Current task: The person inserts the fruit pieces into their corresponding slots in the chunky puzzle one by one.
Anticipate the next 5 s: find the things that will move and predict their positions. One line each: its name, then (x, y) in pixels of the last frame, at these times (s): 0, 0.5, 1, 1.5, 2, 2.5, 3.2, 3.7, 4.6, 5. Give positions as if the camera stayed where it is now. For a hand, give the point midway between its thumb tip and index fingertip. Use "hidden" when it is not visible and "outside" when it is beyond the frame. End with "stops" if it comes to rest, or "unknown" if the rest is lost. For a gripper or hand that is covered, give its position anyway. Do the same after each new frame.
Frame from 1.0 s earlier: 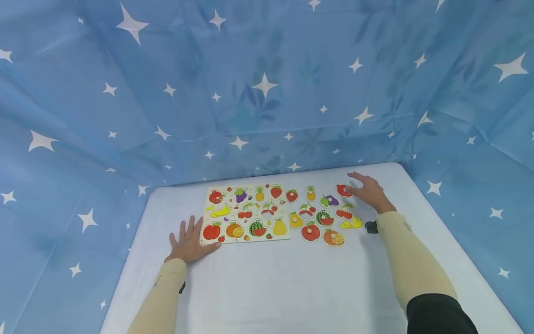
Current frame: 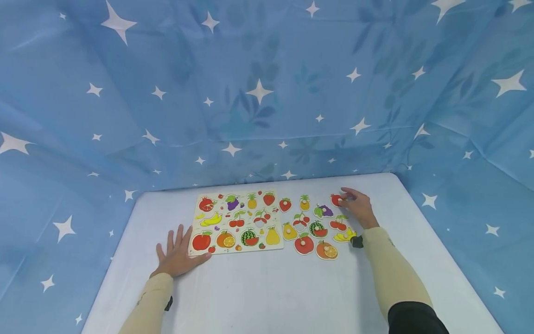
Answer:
red pomegranate puzzle piece: (338, 199) (338, 200) (340, 199) (330, 197) (289, 196) (246, 197) (207, 204) stops
right hand: (346, 196) (345, 196) (348, 195) (337, 193) (294, 191) (249, 195) (212, 203) (208, 201) (208, 193) (231, 193)

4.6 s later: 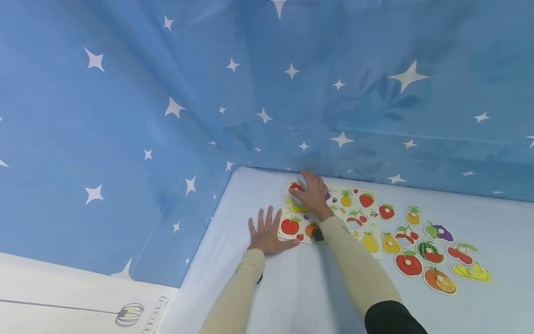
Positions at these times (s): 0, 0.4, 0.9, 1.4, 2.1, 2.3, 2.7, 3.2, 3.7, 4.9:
right hand: (300, 181) (327, 186) (381, 193) (436, 205) (483, 229) (483, 232) (474, 228) (459, 224) (447, 224) (448, 218)

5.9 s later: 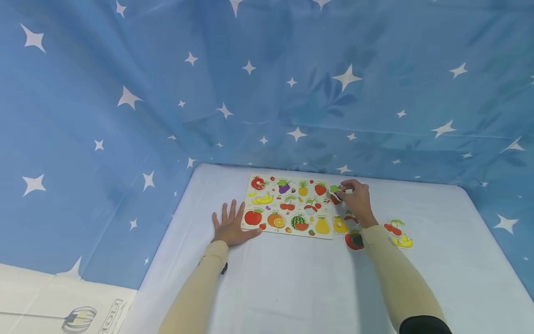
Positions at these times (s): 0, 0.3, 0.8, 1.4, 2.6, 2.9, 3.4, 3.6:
purple grapes puzzle piece: (338, 192) (319, 190) (295, 186) (281, 183) stops
right hand: (344, 188) (328, 183) (301, 178) (287, 176) (285, 180) (287, 177) (309, 174) (319, 174)

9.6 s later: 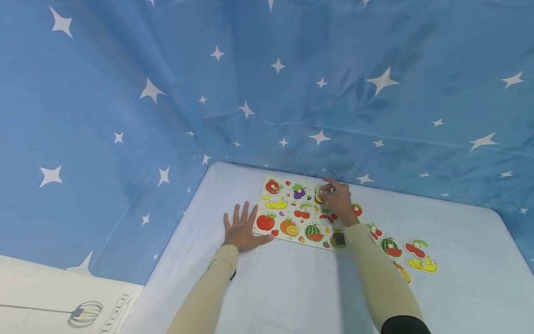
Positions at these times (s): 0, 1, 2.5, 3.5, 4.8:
right hand: (325, 185) (322, 187) (381, 201) (366, 204) (363, 203)

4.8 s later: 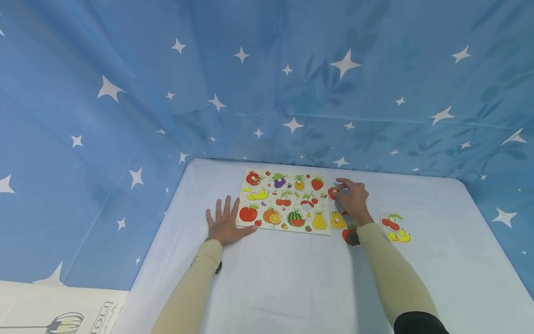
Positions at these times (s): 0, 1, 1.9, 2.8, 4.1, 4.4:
strawberry puzzle piece: (334, 193) (330, 182) (316, 183) stops
right hand: (341, 186) (336, 175) (321, 175) (321, 172) (402, 196) (412, 206)

